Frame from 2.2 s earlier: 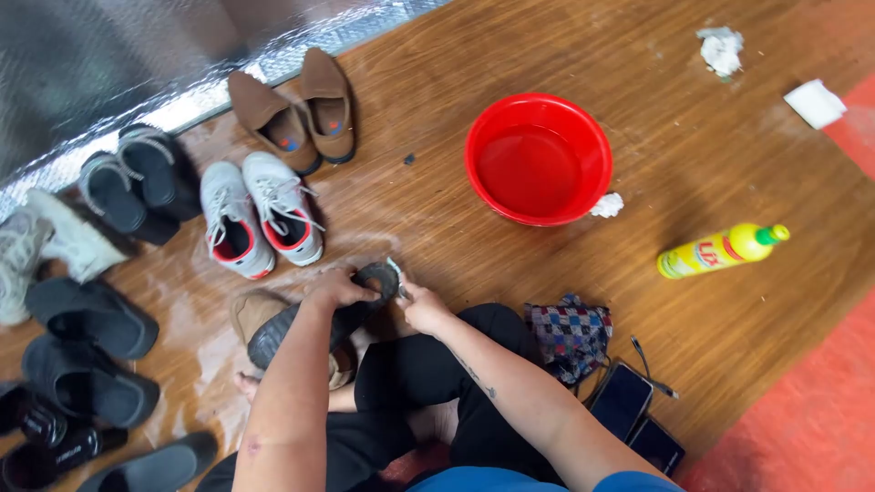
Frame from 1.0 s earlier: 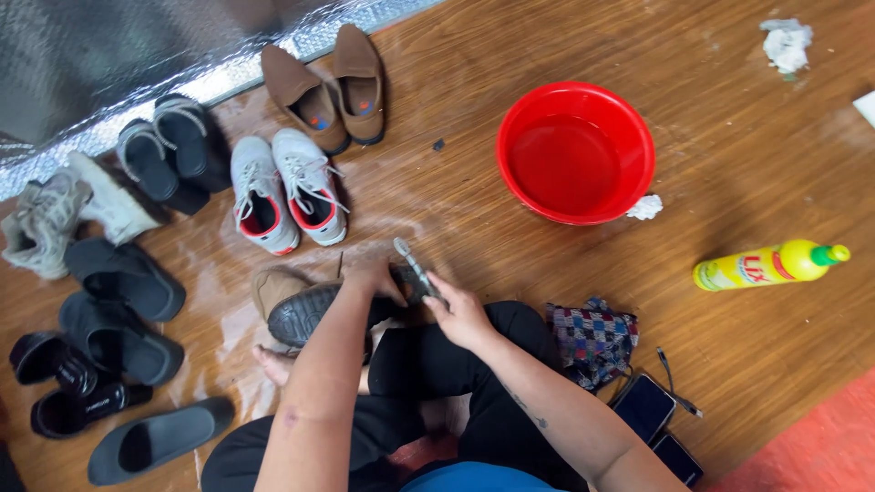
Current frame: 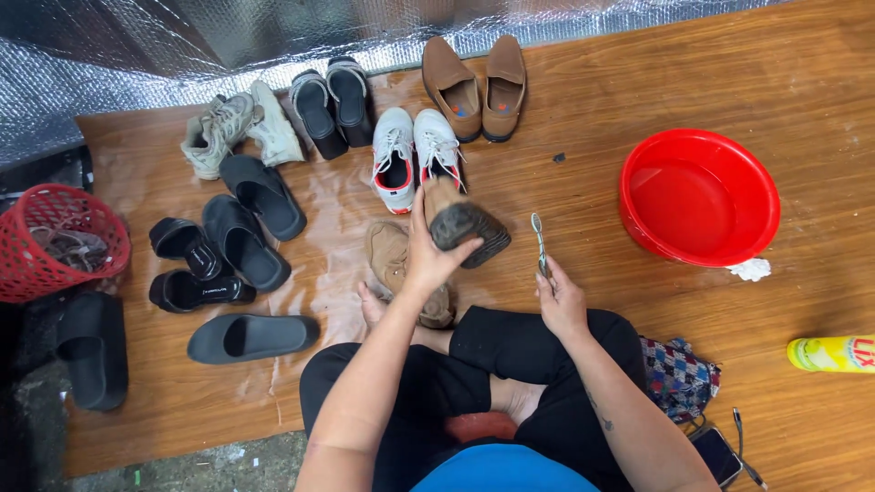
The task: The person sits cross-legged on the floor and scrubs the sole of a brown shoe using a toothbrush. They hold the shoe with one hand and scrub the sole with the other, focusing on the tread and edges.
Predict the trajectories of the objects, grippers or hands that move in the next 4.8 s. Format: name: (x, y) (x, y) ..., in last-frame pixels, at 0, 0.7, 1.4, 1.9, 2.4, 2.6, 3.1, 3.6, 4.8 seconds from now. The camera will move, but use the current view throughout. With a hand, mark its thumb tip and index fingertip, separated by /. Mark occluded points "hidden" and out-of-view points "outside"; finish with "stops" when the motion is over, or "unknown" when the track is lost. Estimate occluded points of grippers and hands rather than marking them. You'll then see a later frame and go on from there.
brown lace-up shoe with black sole: (462, 225) (436, 264) stops
toothbrush: (541, 250) (445, 266) (435, 279) (429, 282) (426, 283) (425, 263) (432, 271) (435, 261) (433, 279)
left hand: (485, 242)/(419, 180) (442, 277)/(386, 237) (439, 272)/(392, 238) (441, 270)/(394, 242) (440, 276)/(396, 245) (437, 278)/(396, 249) (439, 267)/(394, 242) (441, 274)/(398, 242) (437, 266)/(395, 239)
right hand: (541, 277)/(545, 256) (457, 295)/(451, 261) (447, 314)/(442, 275) (440, 317)/(433, 279) (435, 321)/(430, 280) (436, 297)/(430, 258) (441, 304)/(437, 265) (443, 296)/(438, 256) (442, 314)/(438, 276)

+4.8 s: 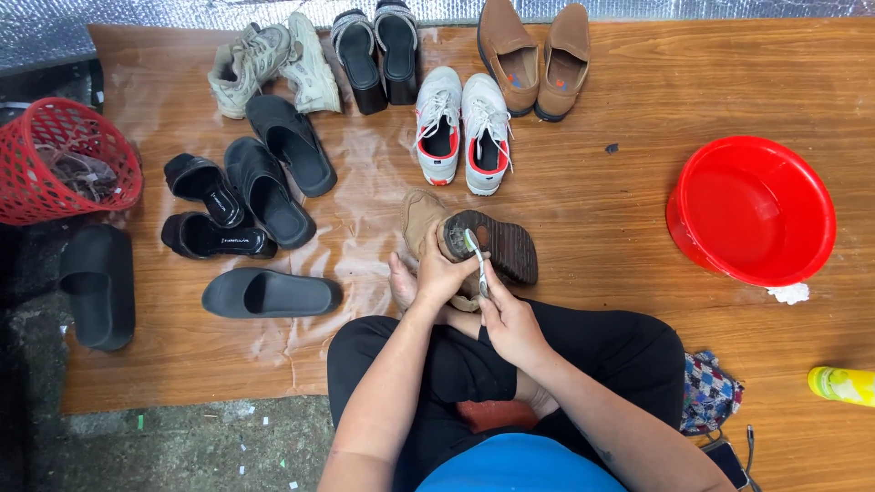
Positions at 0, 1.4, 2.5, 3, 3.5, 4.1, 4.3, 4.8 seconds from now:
brown lace-up shoe with black sole: (489, 249) (492, 249) (551, 240) (550, 239) (559, 240) stops
toothbrush: (480, 261) (499, 265) (575, 238) (581, 259) (586, 250) (572, 243) (576, 255) (585, 247)
left hand: (488, 249)/(439, 213) (495, 260)/(456, 203) (561, 264)/(565, 206) (566, 263)/(572, 204) (573, 265)/(582, 207) (565, 261)/(575, 201) stops
right hand: (486, 299)/(486, 259) (512, 306)/(507, 265) (581, 282)/(580, 239) (585, 303)/(585, 261) (590, 294)/(590, 252) (577, 283)/(575, 243) (577, 298)/(578, 258) (587, 288)/(587, 247)

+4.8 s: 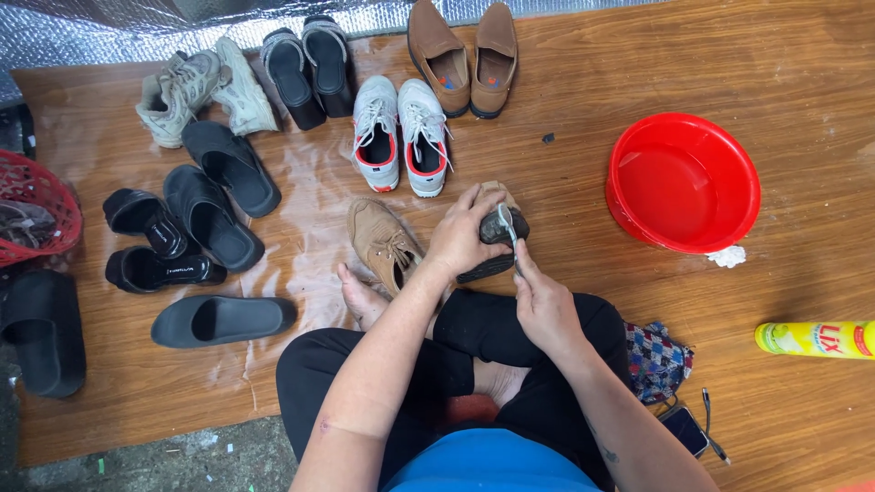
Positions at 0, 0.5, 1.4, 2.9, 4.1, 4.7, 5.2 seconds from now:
brown lace-up shoe with black sole: (492, 231) (493, 236) (487, 230) (475, 225) (441, 262) (444, 256) (451, 259)
toothbrush: (514, 238) (508, 231) (499, 254) (506, 253) (430, 258) (415, 255) (414, 252)
left hand: (507, 255)/(505, 194) (504, 257)/(501, 194) (502, 248)/(493, 186) (493, 244)/(462, 186) (436, 274)/(409, 257) (436, 263)/(416, 264) (448, 270)/(424, 259)
right hand: (520, 277)/(515, 238) (517, 271)/(513, 232) (514, 291)/(504, 255) (518, 289)/(510, 252) (443, 289)/(437, 248) (430, 289)/(415, 250) (431, 283)/(414, 247)

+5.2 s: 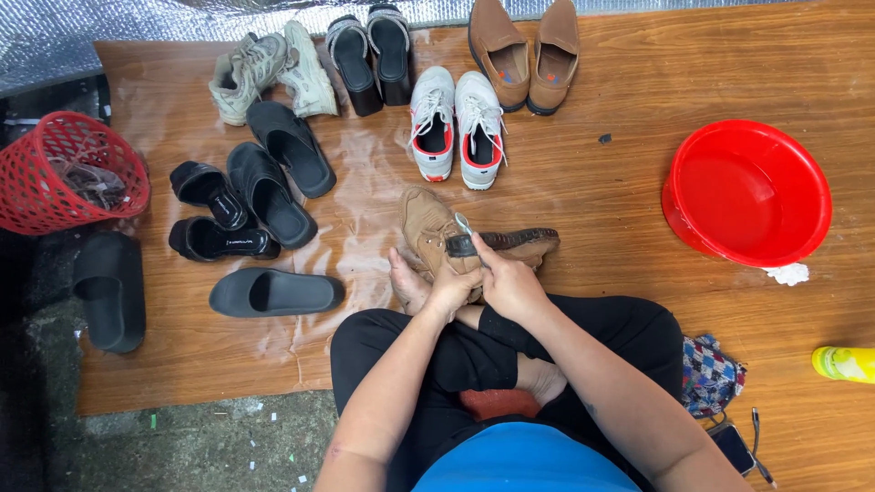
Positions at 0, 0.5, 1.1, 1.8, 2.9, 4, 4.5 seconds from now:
toothbrush: (473, 239) (490, 249) (481, 244) (478, 251) (481, 256) (487, 257) (505, 274)
left hand: (499, 261)/(474, 250) (497, 257)/(477, 254) (502, 260)/(477, 246) (495, 253)/(472, 251) (491, 261)/(481, 258) (493, 278)/(470, 261) (505, 282)/(478, 258)
right hand: (488, 271)/(473, 235) (498, 285)/(493, 241) (490, 277)/(482, 237) (491, 287)/(480, 251) (492, 292)/(482, 256) (499, 292)/(489, 254) (508, 310)/(508, 269)

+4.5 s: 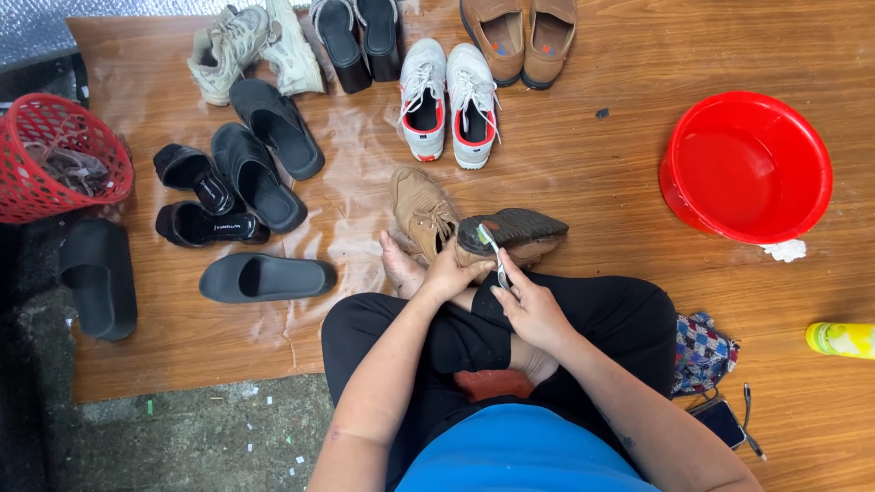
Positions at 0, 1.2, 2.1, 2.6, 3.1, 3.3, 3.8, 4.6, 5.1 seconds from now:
brown lace-up shoe with black sole: (509, 239) (487, 220) (480, 218) (482, 221) (487, 230) (495, 238) (493, 238) (494, 239) (505, 242)
toothbrush: (496, 254) (503, 243) (468, 253) (465, 234) (480, 229) (486, 235) (493, 237) (519, 238) (486, 240)
left hand: (497, 262)/(471, 239) (490, 256)/(465, 237) (477, 237)/(469, 242) (477, 236)/(468, 235) (487, 246)/(479, 245) (480, 244)/(473, 249) (484, 239)/(467, 257) (486, 245)/(474, 251) (495, 257)/(487, 250)
right hand: (499, 291)/(500, 249) (507, 277)/(501, 236) (488, 286)/(467, 254) (487, 266)/(469, 235) (495, 260)/(482, 226) (504, 265)/(489, 235) (517, 266)/(496, 237) (536, 271)/(521, 237) (510, 270)/(490, 241)

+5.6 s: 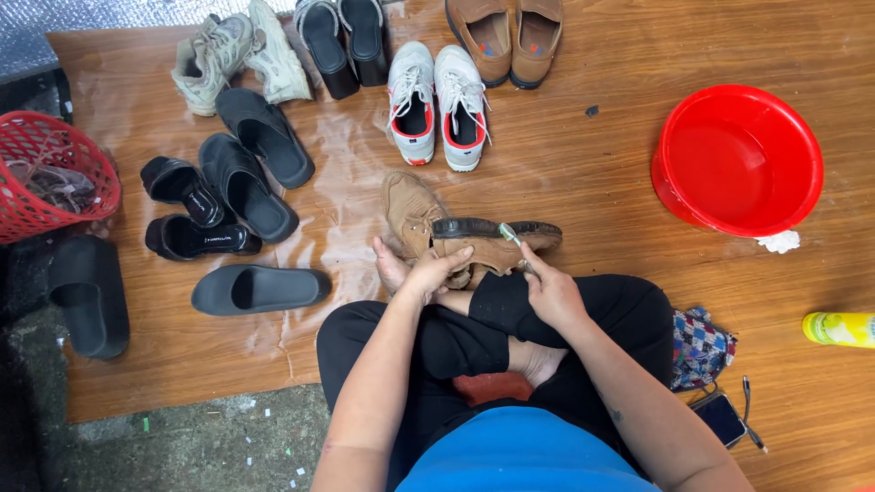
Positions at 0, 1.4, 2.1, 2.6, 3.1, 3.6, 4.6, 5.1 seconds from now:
brown lace-up shoe with black sole: (492, 245) (506, 246) (511, 247) (492, 240) stops
toothbrush: (521, 246) (523, 249) (518, 248) (517, 241) (509, 235) (491, 229) (522, 238) (508, 237)
left hand: (477, 250)/(468, 253) (489, 278)/(472, 257) (489, 285)/(472, 255) (481, 248)/(471, 249) (481, 243)/(469, 249) (483, 248)/(466, 255) stops
right hand: (532, 278)/(522, 243) (537, 280)/(526, 247) (538, 278)/(522, 247) (527, 273)/(520, 238) (519, 271)/(511, 234) (504, 262)/(491, 228) (523, 272)/(520, 236) (513, 273)/(509, 235)

